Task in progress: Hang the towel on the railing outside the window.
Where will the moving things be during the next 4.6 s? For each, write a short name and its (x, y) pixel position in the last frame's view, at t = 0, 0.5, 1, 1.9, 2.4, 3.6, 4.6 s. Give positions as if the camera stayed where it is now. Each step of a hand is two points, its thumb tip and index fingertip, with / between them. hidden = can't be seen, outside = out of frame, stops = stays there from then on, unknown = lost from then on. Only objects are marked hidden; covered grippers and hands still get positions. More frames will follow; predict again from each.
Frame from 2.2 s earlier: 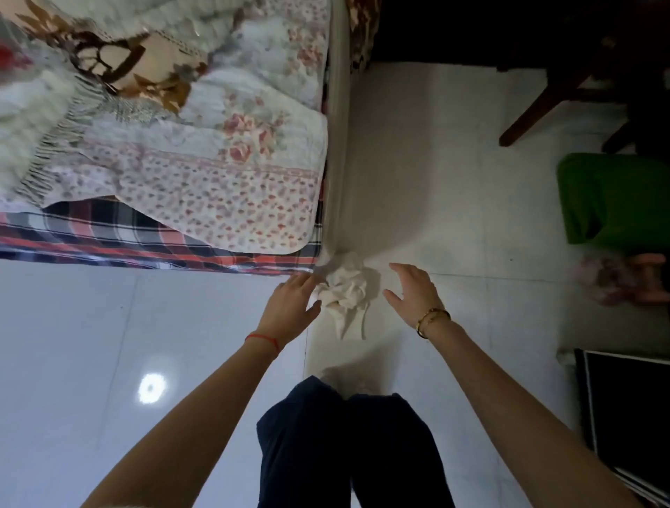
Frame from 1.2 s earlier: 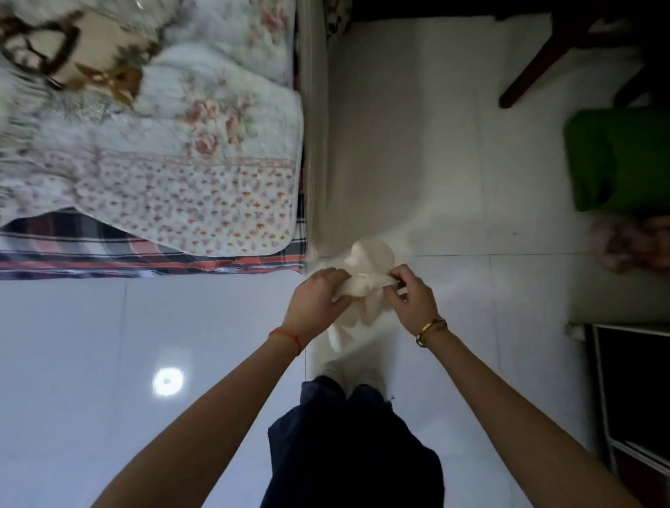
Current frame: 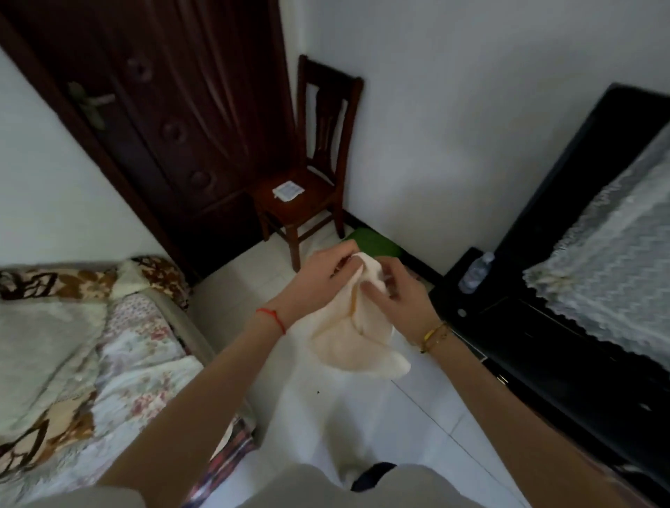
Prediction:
cream towel: (354, 325) (406, 377) outside hidden hidden hidden hidden
left hand: (357, 259)/(349, 270) (449, 307)/(446, 311) outside unknown
right hand: (362, 282)/(369, 266) (440, 353)/(447, 340) outside unknown

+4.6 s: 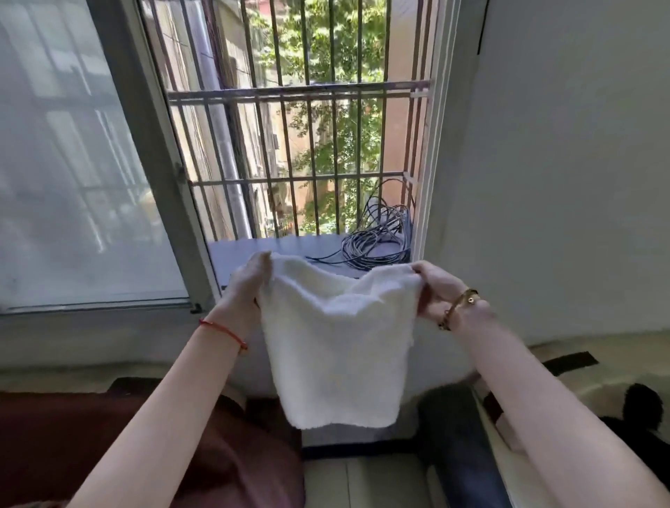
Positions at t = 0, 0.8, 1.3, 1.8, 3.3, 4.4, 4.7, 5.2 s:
cream towel: (338, 346) (313, 123) (310, 90) (316, 112) (319, 150) (316, 143) stops
left hand: (270, 244)/(277, 264) (254, 34)/(248, 24) (250, 16)/outside (264, 43)/(269, 49) (262, 84)/(252, 86) (274, 121)/(268, 131) (267, 122)/(264, 135) (281, 162)/(275, 167)
right hand: (403, 268)/(396, 274) (364, 17)/(361, 19) outside (344, 36)/(344, 30) (366, 75)/(372, 77) (353, 108)/(361, 117) (350, 120)/(362, 125) (352, 155)/(354, 158)

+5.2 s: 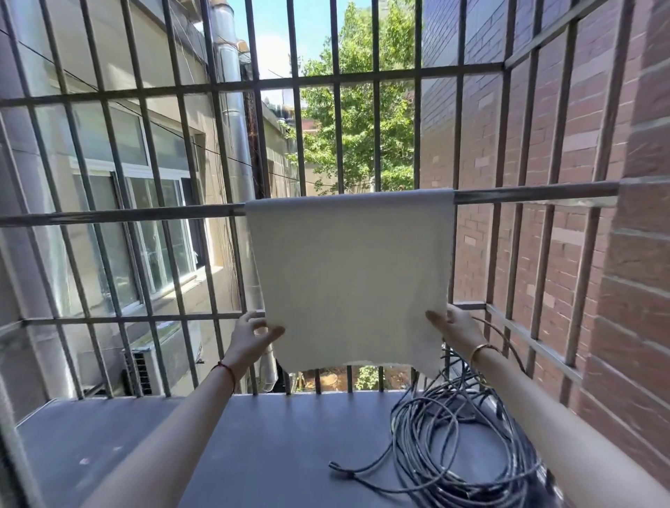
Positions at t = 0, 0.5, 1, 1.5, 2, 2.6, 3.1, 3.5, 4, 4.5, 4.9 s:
left hand: (288, 327)/(279, 330) (294, 338)/(287, 333) (282, 339)/(281, 338) (287, 346)/(281, 352) (273, 364)/(267, 361) (266, 374)/(269, 372) (263, 390)/(258, 386) (268, 397)/(256, 385) (259, 386)/(252, 379) outside/(218, 500) outside
right hand: (426, 312)/(426, 314) (420, 325)/(428, 328) (426, 337)/(431, 326) (424, 342)/(430, 349) (424, 346)/(434, 351) (431, 361)/(433, 356) (435, 371)/(437, 375) (430, 386)/(436, 377) (421, 372)/(431, 359) (419, 484)/(416, 439) outside

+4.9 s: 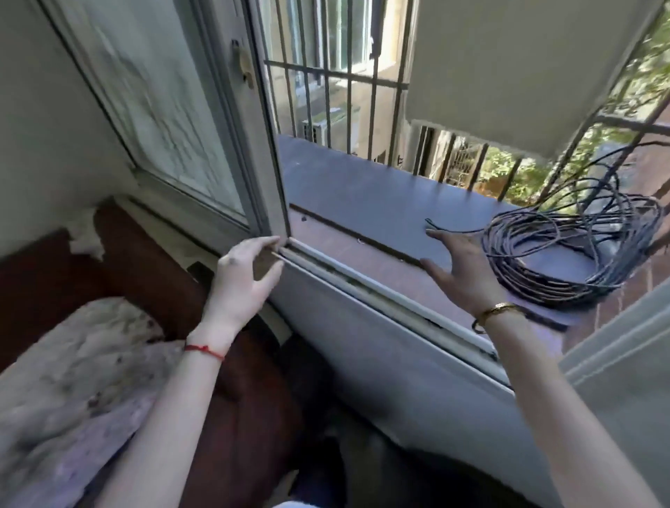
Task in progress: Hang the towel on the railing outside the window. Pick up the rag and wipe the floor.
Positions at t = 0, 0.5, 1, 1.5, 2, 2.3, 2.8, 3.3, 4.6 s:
left hand: (278, 268)/(278, 245) outside unknown
right hand: (423, 259)/(429, 233) (273, 380)/(263, 346) outside unknown

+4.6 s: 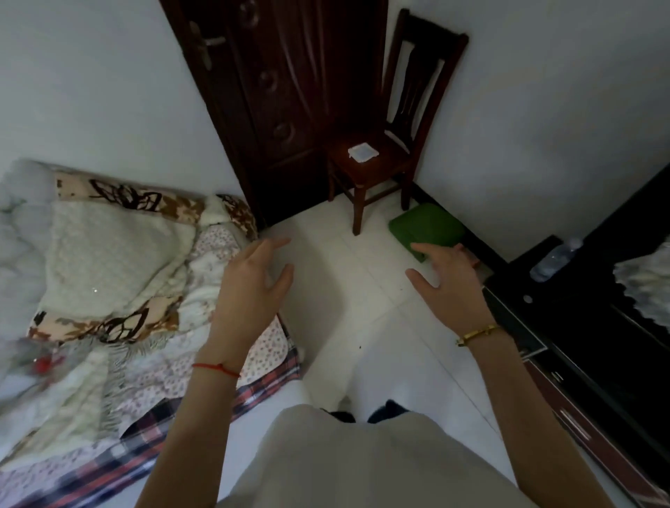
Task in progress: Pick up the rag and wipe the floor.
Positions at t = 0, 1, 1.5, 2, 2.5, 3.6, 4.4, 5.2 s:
folded plaid rag: (362, 153) (362, 153) (362, 153) (362, 153) (362, 153) (389, 63) (402, 50) (430, 92)
left hand: (287, 266)/(287, 241) (340, 76)/(339, 65) (340, 73)/(339, 68) (351, 118)/(349, 115) (354, 149)/(351, 147) (376, 64)/(378, 61) (388, 46)/(394, 42) (419, 82)/(433, 79)
right hand: (407, 272)/(412, 248) (408, 86)/(409, 79) (394, 77)/(396, 75) (381, 121)/(383, 120) (370, 152)/(376, 150) (402, 53)/(401, 59) (417, 44)/(417, 47) (437, 90)/(439, 95)

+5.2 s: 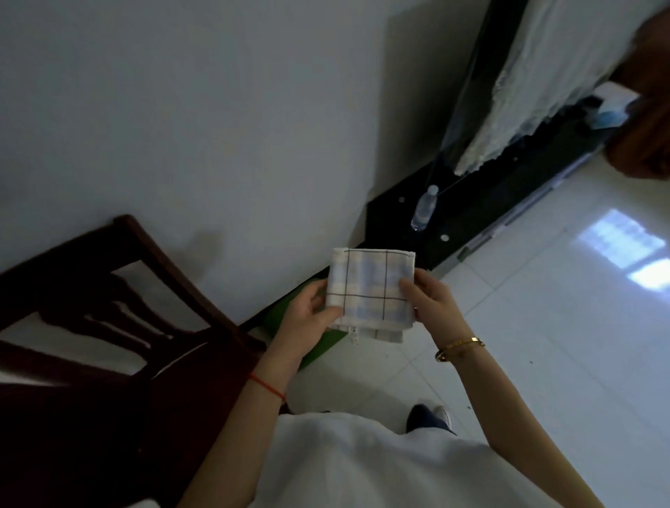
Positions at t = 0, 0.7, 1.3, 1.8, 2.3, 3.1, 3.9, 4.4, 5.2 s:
folded plaid rag: (371, 291) outside outside outside outside outside outside (627, 256) (586, 274)
left hand: (343, 309)/(341, 283) (636, 334)/(639, 313) outside outside outside outside outside (636, 264)/(615, 258) (575, 284)/(563, 277)
right hand: (402, 280)/(395, 278) outside outside outside outside outside outside (627, 250)/(621, 250) (584, 282)/(573, 272)

